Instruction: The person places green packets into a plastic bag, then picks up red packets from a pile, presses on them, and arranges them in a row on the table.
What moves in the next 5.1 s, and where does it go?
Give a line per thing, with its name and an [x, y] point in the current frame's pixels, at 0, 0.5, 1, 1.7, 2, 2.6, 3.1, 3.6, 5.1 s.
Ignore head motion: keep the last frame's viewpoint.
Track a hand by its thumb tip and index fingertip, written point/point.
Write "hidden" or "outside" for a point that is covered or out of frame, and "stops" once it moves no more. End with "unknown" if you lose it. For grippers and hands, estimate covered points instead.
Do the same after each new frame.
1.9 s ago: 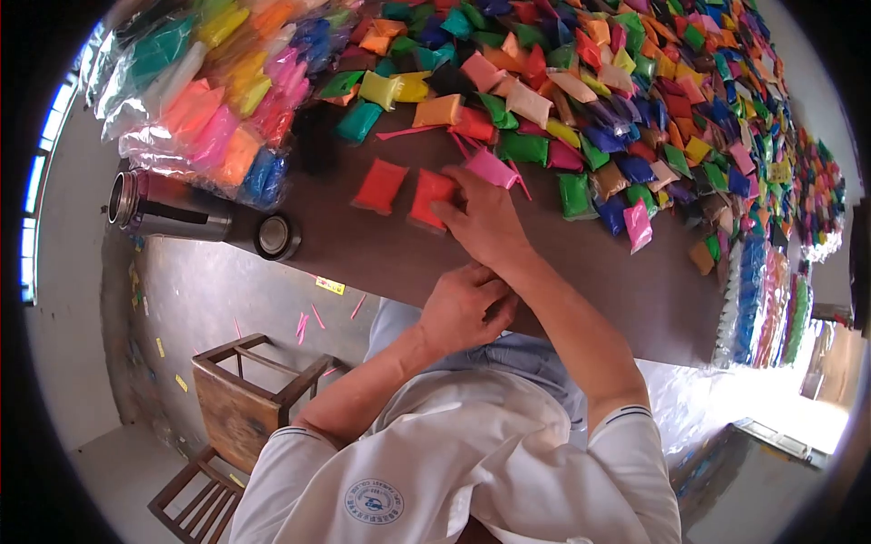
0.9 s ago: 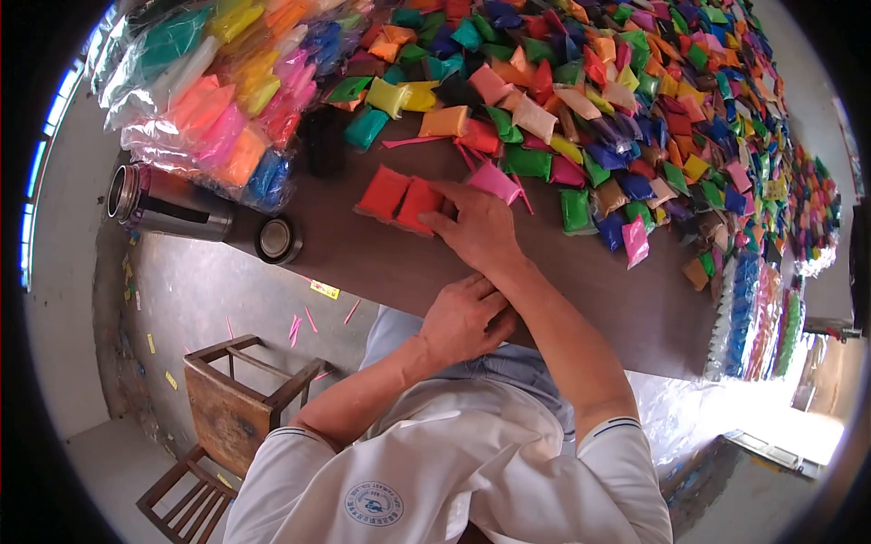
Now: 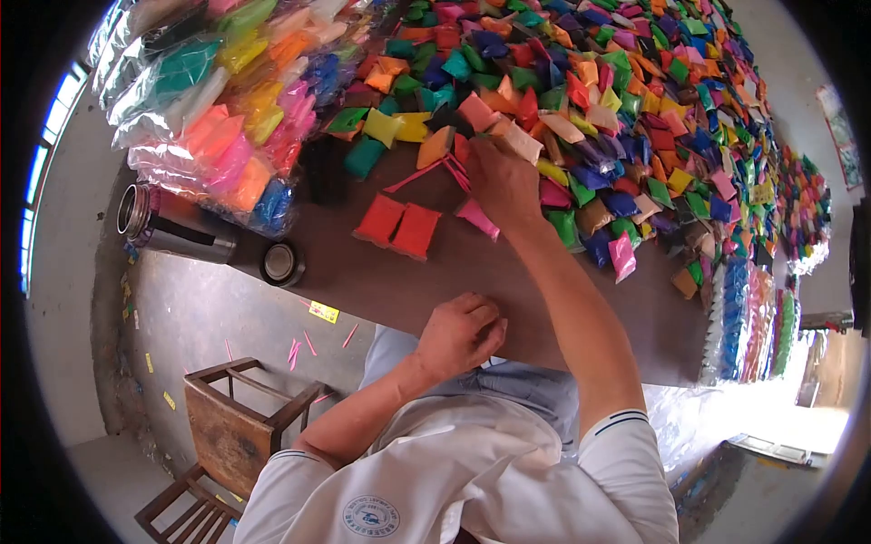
red clay packet: [463, 147] [512, 297] [512, 300] [515, 314] [516, 305] [507, 304] [488, 259] [457, 244] [461, 245]
right hand: [465, 157]/[472, 143] [530, 287]/[509, 281] [512, 301]/[499, 295] [528, 322]/[510, 295] [507, 313]/[508, 296] [507, 302]/[500, 298] [493, 260]/[499, 237] [462, 249]/[472, 219] [578, 181]/[584, 170]

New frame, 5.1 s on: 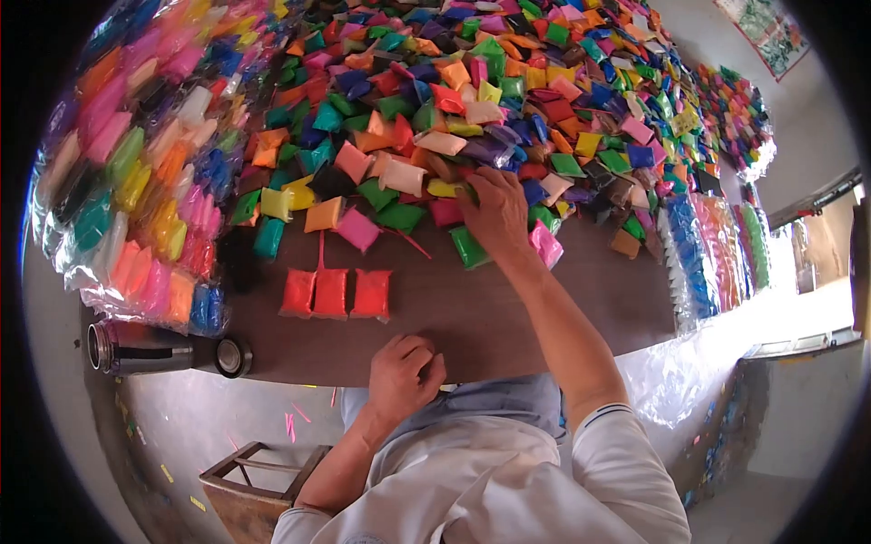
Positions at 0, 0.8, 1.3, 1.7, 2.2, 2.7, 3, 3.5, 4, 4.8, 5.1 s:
red clay packet: hidden [475, 171] [441, 312] [431, 332] [441, 336] [431, 335] [423, 342] [432, 343] [442, 297] [406, 292] [409, 293]
left hand: [436, 359]/[428, 364] [435, 357]/[430, 359] [432, 349]/[430, 349] [437, 352]/[435, 338] [426, 353]/[430, 343] [438, 357]/[435, 343] [438, 360]/[435, 340] [443, 365]/[437, 346] [437, 363]/[428, 367] stops
right hand: [468, 191]/[470, 177] [479, 174]/[484, 150] [465, 303]/[452, 304] [442, 340]/[436, 326] [459, 335]/[439, 329] [445, 348]/[448, 309] [439, 351]/[438, 315] [432, 352]/[426, 346] [442, 294]/[443, 291] [415, 293]/[414, 279] [430, 266]/[429, 251]

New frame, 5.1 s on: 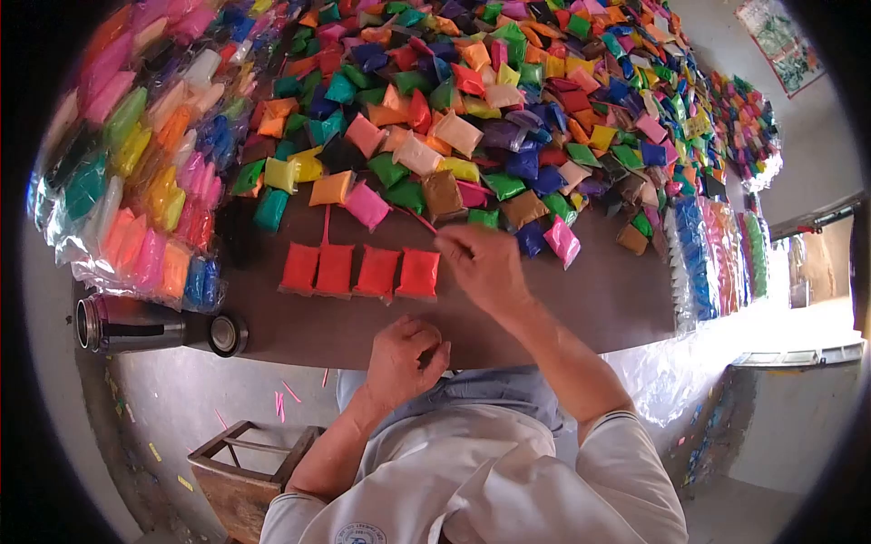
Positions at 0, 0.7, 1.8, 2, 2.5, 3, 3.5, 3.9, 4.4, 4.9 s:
red clay packet: [468, 80] [486, 69] [448, 322] [462, 316] [463, 279] [456, 278] stops
right hand: [443, 247]/[442, 232] [484, 77]/[489, 68] [446, 317]/[438, 310] [461, 319]/[456, 308] [463, 283]/[471, 256] [456, 281]/[465, 256] [493, 263]/[486, 257] [497, 271]/[495, 264] [497, 218]/[494, 208] [415, 115]/[430, 113]

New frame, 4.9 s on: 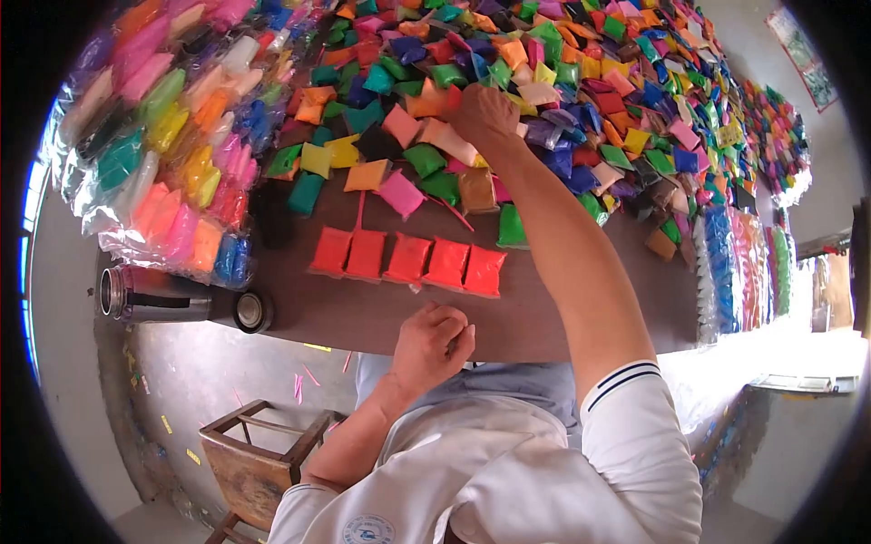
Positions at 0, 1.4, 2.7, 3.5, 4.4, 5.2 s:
red clay packet: [452, 101] [474, 316] [479, 322] [486, 333] [503, 338] [501, 339]
left hand: [466, 329]/[462, 332] [457, 320]/[456, 332] [478, 339]/[465, 329] [486, 347]/[467, 338] [501, 358]/[487, 350] [500, 362]/[485, 349]
right hand: [452, 108]/[467, 107] [477, 330]/[467, 314] [483, 320]/[473, 308] [490, 330]/[478, 317] [502, 338]/[492, 323] [496, 332]/[487, 324]

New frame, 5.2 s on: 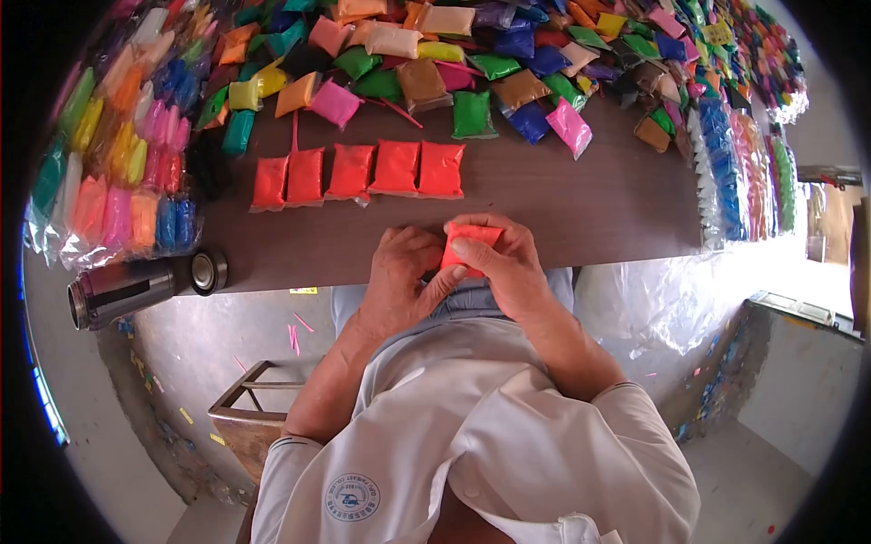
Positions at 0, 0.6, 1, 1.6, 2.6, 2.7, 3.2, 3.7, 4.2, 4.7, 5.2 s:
red clay packet: [470, 248] [473, 250] [472, 249] [496, 173] stops
red clay packet: hidden hidden hidden [552, 36] [552, 36] [552, 36] [545, 39] [578, 26] [495, 237] [456, 248] [459, 241]
left hand: [471, 275]/[453, 262] [468, 276]/[452, 266] [466, 274]/[452, 268] [459, 267]/[445, 277] [457, 259]/[447, 271] [457, 259]/[447, 271] [457, 258]/[447, 271] [458, 260]/[447, 273] [461, 268]/[452, 264] [453, 258]/[446, 255] [460, 264]/[442, 258]
right hand: [459, 238]/[449, 231] [468, 255]/[456, 236] [470, 266]/[459, 247] [494, 177]/[509, 157] [533, 141]/[537, 134] [571, 93]/[570, 87] [554, 49]/[548, 36] [588, 43]/[585, 19] [517, 253]/[484, 213] [464, 248]/[451, 222] [465, 237]/[452, 223]

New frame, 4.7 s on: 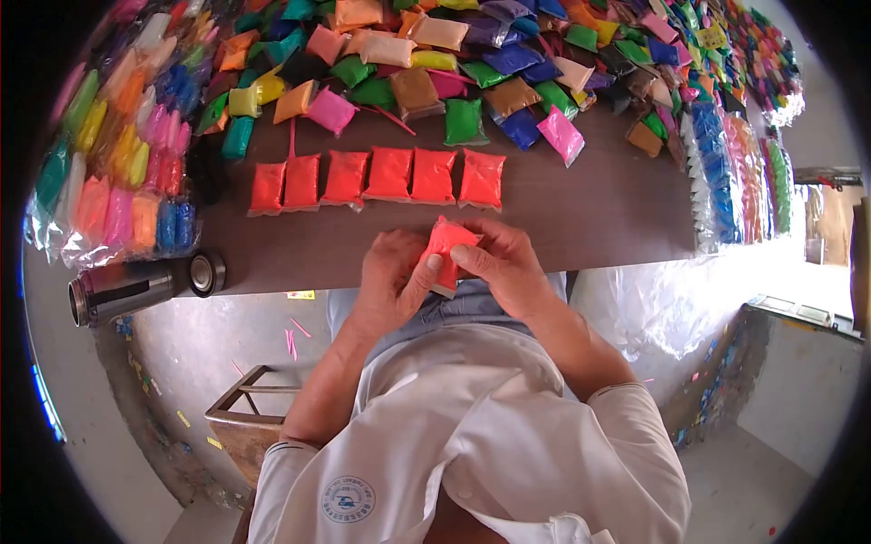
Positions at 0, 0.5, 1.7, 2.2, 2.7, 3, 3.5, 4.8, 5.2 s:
red clay packet: [446, 252] [449, 246] [453, 249] [550, 191] [526, 183] stops
red clay packet: hidden hidden hidden hidden hidden hidden hidden [599, 58] [633, 49]
right hand: [454, 252]/[442, 227] [455, 241]/[443, 227] [458, 259]/[446, 251] [552, 193]/[559, 191] [529, 190]/[546, 164] [527, 187]/[532, 178] [532, 186]/[535, 185] [599, 72]/[604, 50] [627, 42]/[632, 36]

